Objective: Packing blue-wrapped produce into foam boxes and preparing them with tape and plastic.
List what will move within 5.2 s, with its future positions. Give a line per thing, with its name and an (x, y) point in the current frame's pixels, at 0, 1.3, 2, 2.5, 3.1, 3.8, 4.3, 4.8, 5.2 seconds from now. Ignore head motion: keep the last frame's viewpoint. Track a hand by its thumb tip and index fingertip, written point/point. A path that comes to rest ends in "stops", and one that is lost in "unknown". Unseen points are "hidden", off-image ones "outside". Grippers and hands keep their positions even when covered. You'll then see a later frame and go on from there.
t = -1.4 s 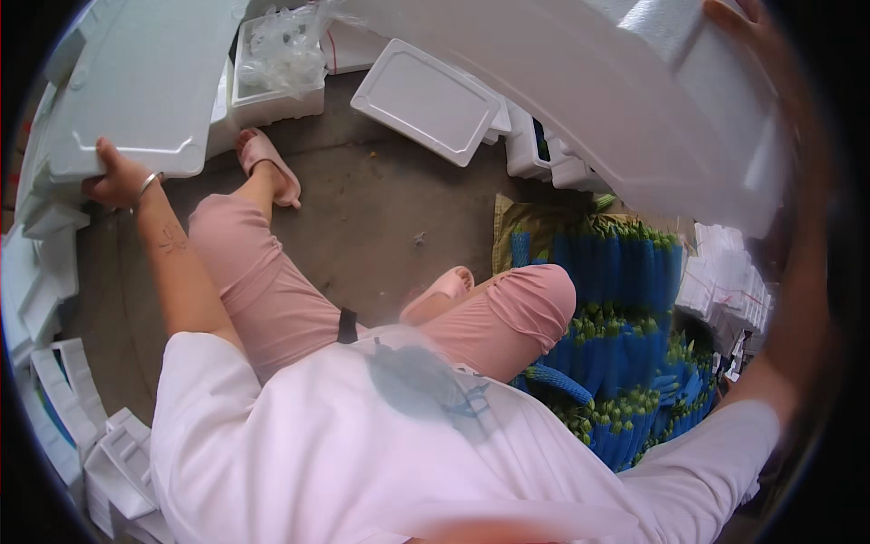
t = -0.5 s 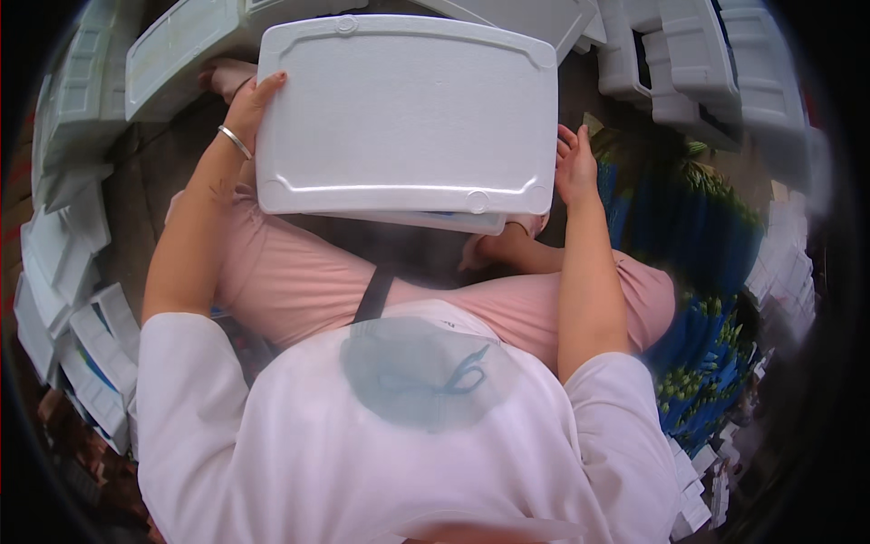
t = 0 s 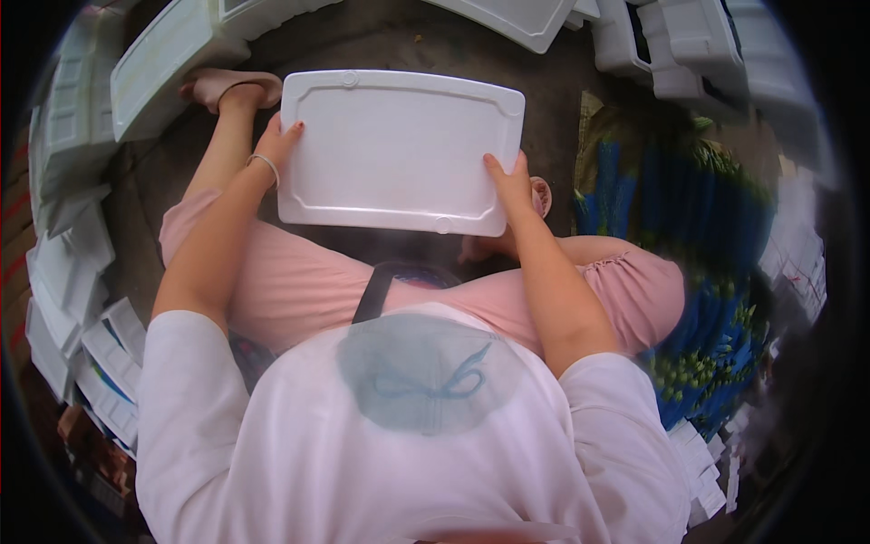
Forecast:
white foam box: (401, 170) (428, 135) (371, 110) (312, 106) (411, 119) stops
white foam lid: (401, 152) (427, 102) (378, 91) (335, 63) (400, 105) stops
orange and blue tape dispenser with yellow roll: hidden hidden hidden (496, 299) (686, 300) (448, 198) (450, 172) (427, 223) (412, 212)
left hand: (299, 124)/(291, 117) (327, 127)/(319, 133) (285, 120)/(261, 104) (269, 97)/(257, 58) (410, 158)/(413, 126) (428, 237)/(413, 178) (413, 218)/(423, 191) (361, 205)/(386, 184) (358, 184)/(368, 183)
right hand: (484, 157)/(509, 149) (514, 109)/(522, 118) (723, 308)/(724, 296) (506, 315)/(519, 307) (680, 320)/(684, 323) (503, 194)/(512, 158) (452, 228)/(479, 157) (465, 258)/(458, 195) (463, 246)/(431, 176)

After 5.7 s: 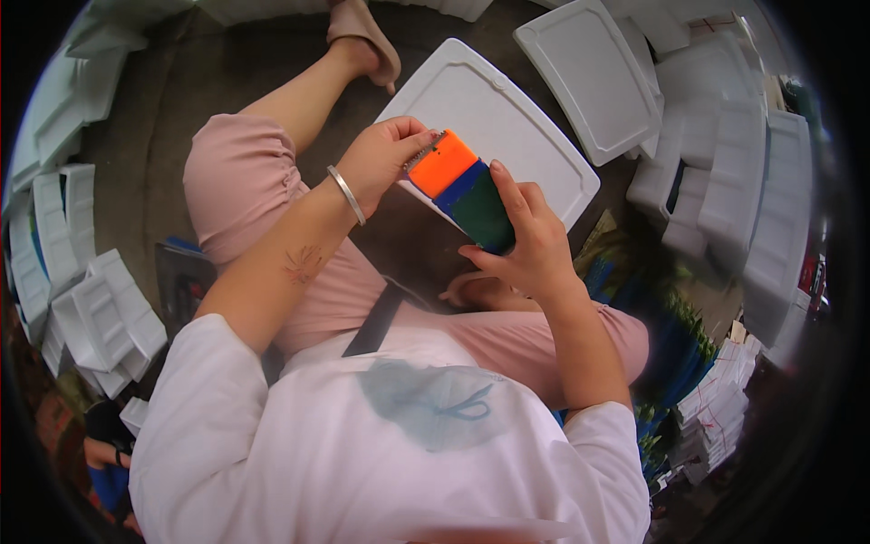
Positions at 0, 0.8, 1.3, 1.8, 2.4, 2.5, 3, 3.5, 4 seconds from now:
white foam box: (483, 156) (483, 156) (483, 156) (483, 156) (483, 156) (483, 156) (462, 162) (478, 175) (489, 187)
white foam lid: (487, 140) (487, 140) (487, 140) (487, 140) (487, 140) (487, 140) (470, 154) (503, 149) (526, 176)
orange and blue tape dispenser with yellow roll: (462, 193) (473, 141) (482, 141) (478, 141) (476, 139) (478, 142) (477, 139) (472, 128) (571, 250)
left hand: (433, 128)/(434, 138) (369, 59)/(361, 57) (366, 70)/(361, 66) (375, 89)/(374, 87) (408, 110)/(404, 109) (411, 112)/(407, 109) (421, 98)/(420, 114) (424, 74)/(401, 75) (403, 70)/(371, 76)
right hand: (482, 246)/(488, 169) (490, 176)/(477, 126) (497, 177)/(484, 127) (496, 177)/(483, 124) (493, 178)/(482, 125) (494, 178)/(482, 124) (494, 173)/(484, 122) (495, 166)/(486, 119) (580, 279)/(577, 243)

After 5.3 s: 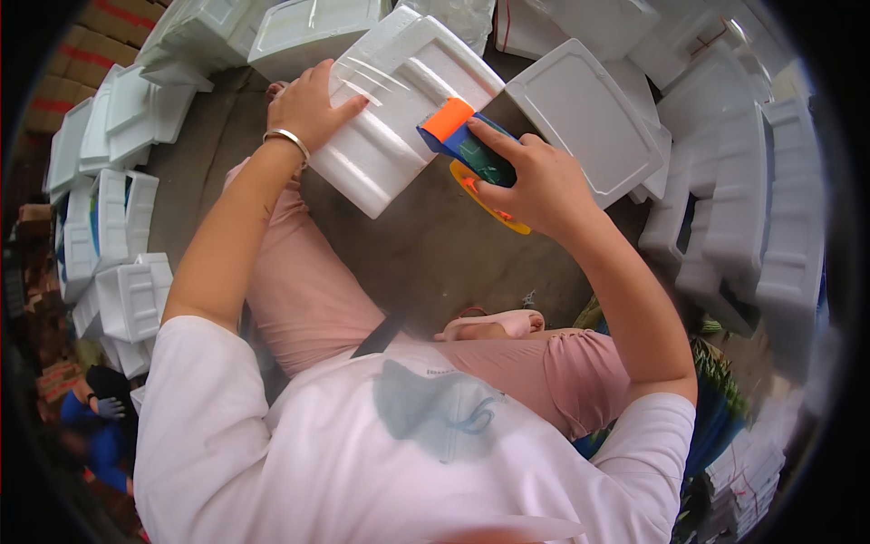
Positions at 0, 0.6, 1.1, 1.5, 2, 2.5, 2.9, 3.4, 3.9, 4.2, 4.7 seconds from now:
white foam box: (397, 112) (375, 99) (374, 107) (356, 119) (334, 107) (329, 110) (329, 97) (310, 96) (324, 97) (396, 109) (461, 226)
white foam lid: (340, 71) (309, 69) hidden hidden hidden hidden hidden hidden hidden (338, 64) (445, 163)
orange and blue tape dispenser with yellow roll: (473, 156) (427, 122) (383, 101) (391, 98) (432, 178) (412, 161) (408, 156) (402, 152) (472, 197) (607, 200) (572, 209)
left hand: (360, 96)/(323, 61) (378, 10)/(342, 9) (382, 15)/(361, 7) (365, 128)/(346, 68) (269, 48)/(262, 26) (256, 36)/(255, 25) (260, 38)/(258, 27) (243, 38)/(242, 29) (260, 59)/(261, 36) (377, 183)/(389, 125) (485, 338)/(507, 297)
right hand: (482, 182)/(474, 125) (437, 166)/(428, 105) (394, 147)/(388, 89) (399, 138)/(396, 83) (433, 209)/(432, 168) (410, 174)/(412, 145) (409, 175)/(412, 147) (404, 169)/(402, 147) (464, 188)/(462, 174) (606, 187)/(606, 165) (628, 209)/(592, 193)

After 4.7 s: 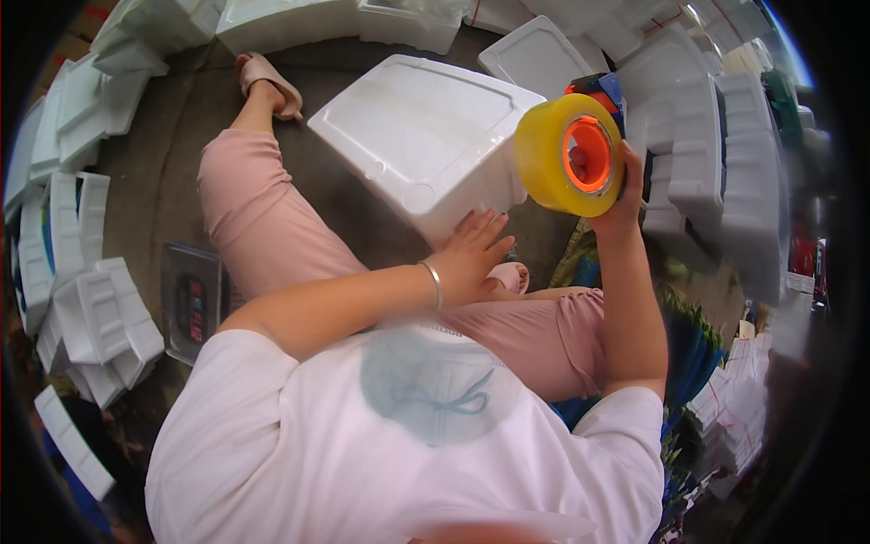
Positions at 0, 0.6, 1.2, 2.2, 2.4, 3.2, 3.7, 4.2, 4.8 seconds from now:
white foam box: (442, 184) (434, 198) (434, 198) (434, 202) (432, 201) (437, 167) (433, 166) (432, 166) (444, 155)
white foam lid: (421, 125) (437, 179) (437, 179) (447, 201) (444, 202) (452, 160) (445, 159) (446, 158) (458, 146)
orange and blue tape dispenser with yellow roll: (574, 147) (520, 164) (505, 97) (578, 228) (571, 260) (555, 173) (491, 263) (500, 275) (543, 191)
left hand: (494, 280)/(509, 238) (442, 76)/(443, 97) (421, 57)/(412, 68) (431, 108)/(432, 80) (427, 105)/(429, 77) (414, 90)/(403, 71) (428, 89)/(412, 74) (430, 90)/(414, 75) (432, 140)/(436, 107)
right hand: (621, 144)/(589, 133) (547, 157)/(540, 128) (510, 89)/(493, 77) (591, 215)/(566, 202) (585, 248)/(562, 234) (575, 164)/(559, 157) (514, 273)/(508, 259) (527, 277)/(523, 264) (565, 190)/(554, 187)

